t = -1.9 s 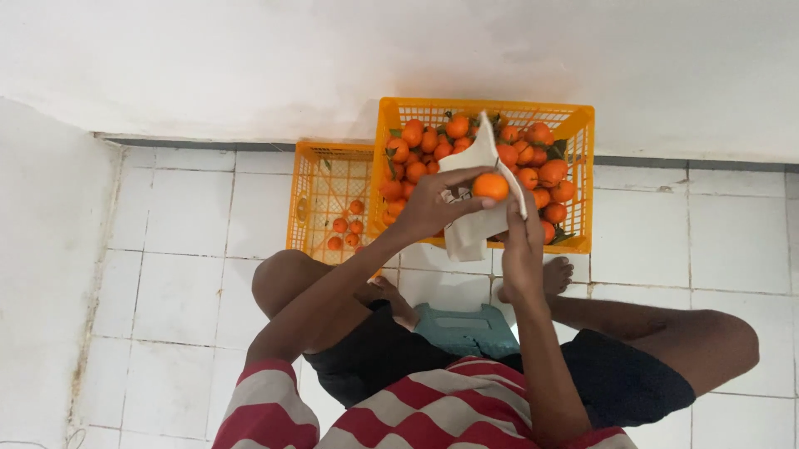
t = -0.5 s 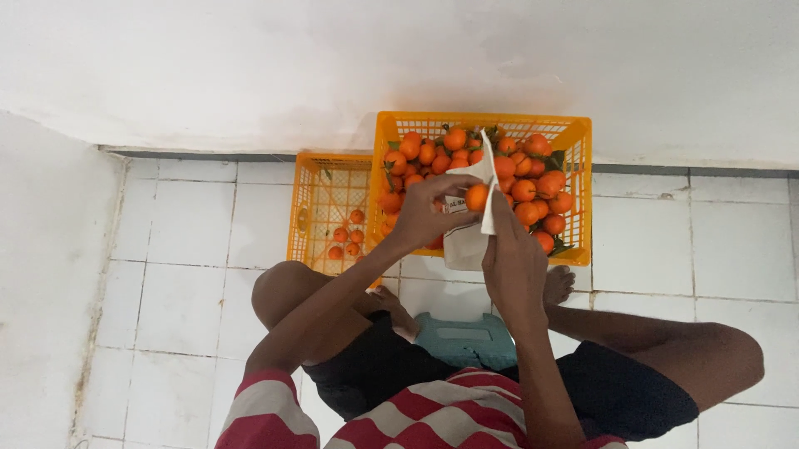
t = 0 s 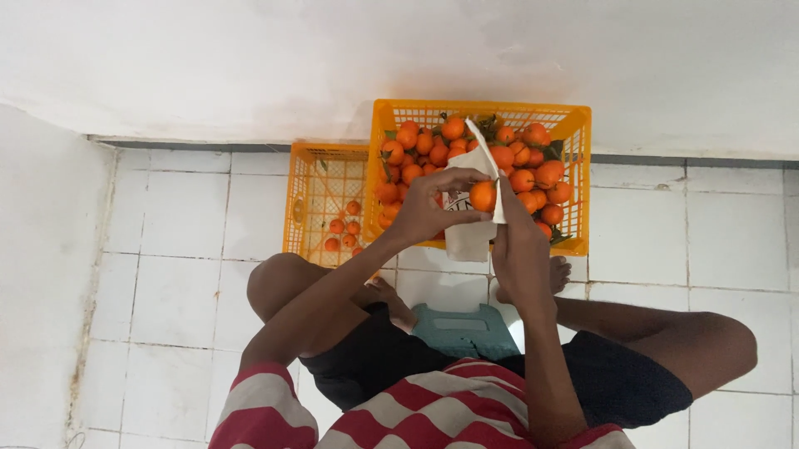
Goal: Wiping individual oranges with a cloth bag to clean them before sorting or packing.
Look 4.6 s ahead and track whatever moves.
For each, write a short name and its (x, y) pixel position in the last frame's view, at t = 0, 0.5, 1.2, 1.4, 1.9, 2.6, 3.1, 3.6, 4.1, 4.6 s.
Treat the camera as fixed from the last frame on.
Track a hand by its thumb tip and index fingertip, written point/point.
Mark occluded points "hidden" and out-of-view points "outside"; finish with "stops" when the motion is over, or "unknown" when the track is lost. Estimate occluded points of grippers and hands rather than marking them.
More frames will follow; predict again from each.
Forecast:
white printed cloth bag: (477, 193) (482, 200) (482, 173) (486, 180) (491, 179) (493, 177) (495, 178) (494, 181) (481, 198) (480, 204)
orange with stem: (483, 196) (487, 189) (484, 191) (476, 184) (481, 187) (486, 187) (483, 192) (486, 203) (484, 187) (480, 180)
left hand: (489, 216)/(487, 173) (486, 209)/(498, 171) (487, 216)/(475, 178) (481, 208)/(472, 172) (491, 211)/(484, 170) (487, 208)/(485, 166) (485, 213)/(484, 176) (486, 218)/(491, 176) (482, 201)/(492, 162) (468, 176)/(484, 160)
right hand: (506, 223)/(501, 179) (517, 225)/(509, 184) (503, 215)/(506, 189) (482, 215)/(492, 178) (490, 215)/(502, 179) (491, 208)/(508, 174) (488, 218)/(503, 180) (500, 221)/(519, 172) (508, 227)/(505, 185) (502, 223)/(500, 185)

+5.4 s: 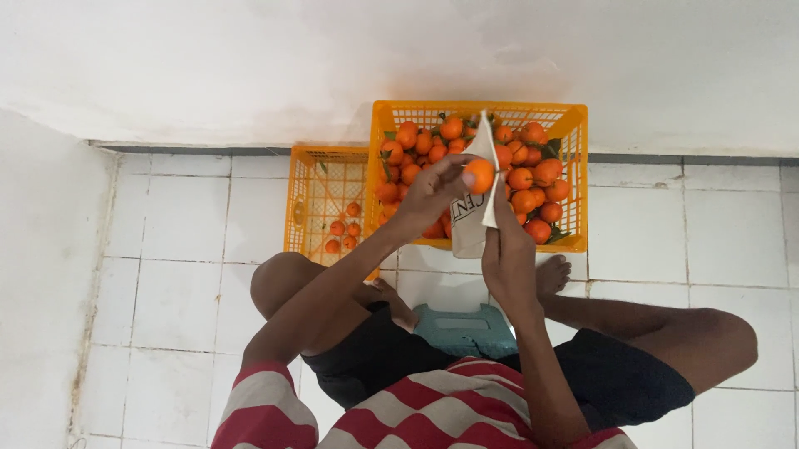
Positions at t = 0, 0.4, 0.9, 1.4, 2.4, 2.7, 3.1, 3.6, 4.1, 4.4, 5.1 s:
white printed cloth bag: (477, 200) (477, 198) (477, 181) (483, 175) (474, 191) (480, 186) (478, 180) (483, 184) (497, 182) (484, 202) (481, 197)
orange with stem: (478, 176) (478, 186) (482, 190) (491, 199) (493, 206) (496, 201) (495, 198) (494, 210) (491, 203) (487, 185) (477, 191)
left hand: (474, 177)/(483, 160) (489, 207)/(483, 164) (489, 208)/(483, 165) (498, 220)/(489, 177) (493, 228)/(501, 190) (493, 220)/(500, 185) (497, 218)/(494, 175) (493, 228)/(499, 185) (485, 218)/(495, 184) (477, 197)/(487, 160) (464, 183)/(479, 173)
right hand: (500, 225)/(500, 185) (498, 224)/(499, 185) (500, 225)/(498, 175) (515, 201)/(508, 172) (521, 204)/(493, 196) (522, 206)/(491, 195) (522, 196)/(513, 172) (516, 202)/(514, 170) (523, 202)/(502, 176) (513, 217)/(501, 196) (503, 221)/(499, 181)

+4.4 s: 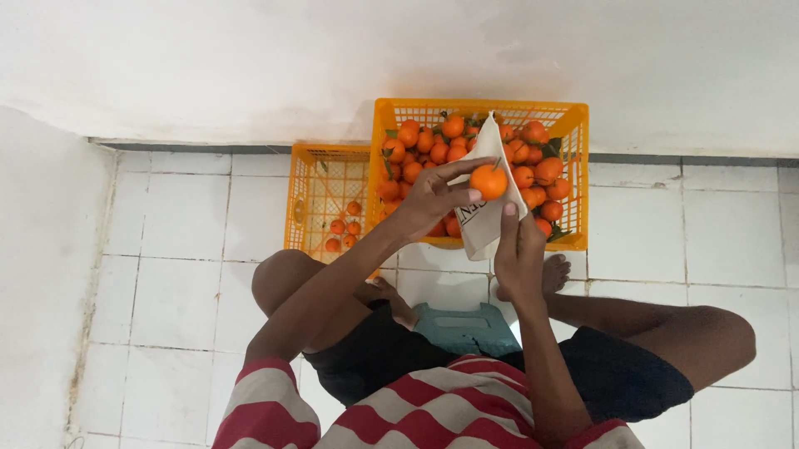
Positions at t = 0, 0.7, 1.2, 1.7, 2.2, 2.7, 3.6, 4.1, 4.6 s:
white printed cloth bag: (486, 200) (482, 194) (483, 180) (478, 197) (478, 198) (465, 206) (399, 198) (398, 188) (398, 179)
orange with stem: (488, 182) (477, 188) (487, 195) (483, 175) (480, 175) (460, 167) (335, 198) (343, 213) hidden
left hand: (479, 194)/(489, 157) (465, 181)/(480, 171) (476, 176)/(491, 187) (471, 172)/(485, 157) (481, 199)/(476, 157) (459, 187)/(443, 149) (334, 198)/(320, 197) (336, 212)/(330, 210) (337, 217)/(315, 201)
right hand: (514, 215)/(502, 193) (504, 217)/(500, 178) (509, 213)/(504, 177) (506, 221)/(504, 182) (500, 219)/(498, 180) (486, 219)/(484, 191) (394, 240)/(420, 197) unknown

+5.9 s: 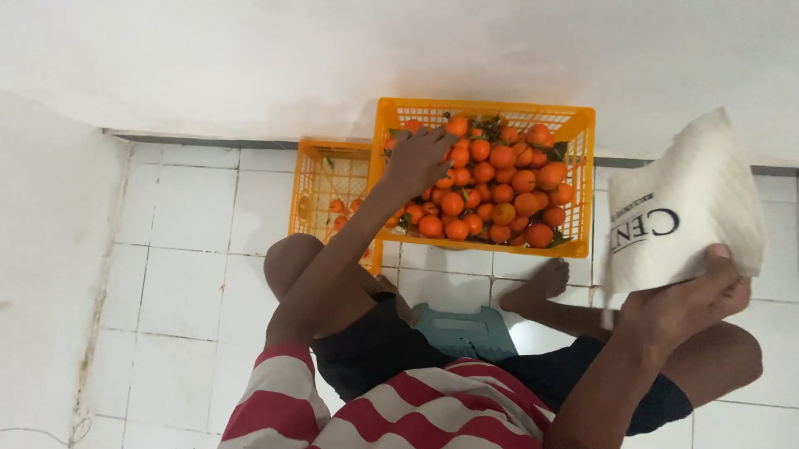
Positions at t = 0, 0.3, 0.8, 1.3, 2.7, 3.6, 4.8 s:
white printed cloth bag: (680, 212) (629, 214) (617, 208) (509, 204) stops
orange with stem: hidden hidden (485, 155) (501, 186) (494, 202) (487, 177) (491, 182)
left hand: (450, 160)/(456, 138) (463, 169)/(467, 137) (486, 167)/(487, 143) (496, 198)/(497, 165) (488, 191)/(502, 184) (494, 201)/(484, 163) (488, 193)/(495, 159)
right hand: (723, 253)/(736, 258) (698, 245)/(702, 238) (656, 234)/(658, 223) (521, 226)/(526, 181) (519, 233)/(514, 185) (508, 233)/(506, 185) (507, 228)/(511, 186)

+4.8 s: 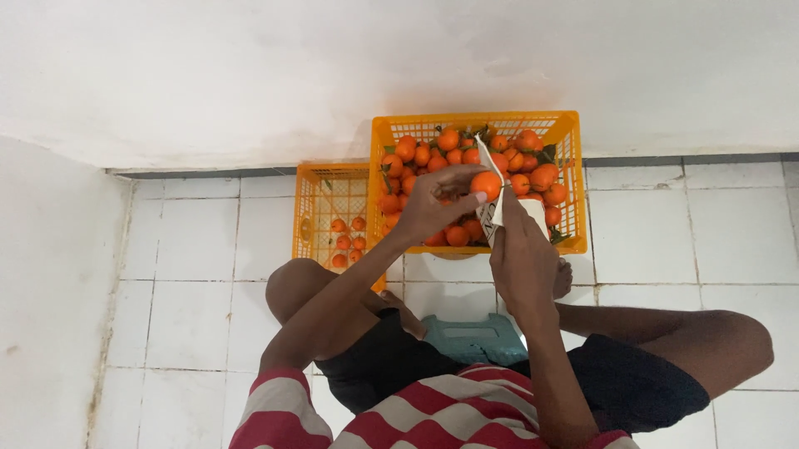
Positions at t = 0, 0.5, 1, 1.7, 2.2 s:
orange with stem: (486, 186) (477, 203) (478, 193) (483, 180) (484, 179)
left hand: (484, 196)/(487, 164) (477, 179)/(490, 208) (474, 175)/(490, 197) (488, 192)/(480, 169) (488, 195)/(489, 166)

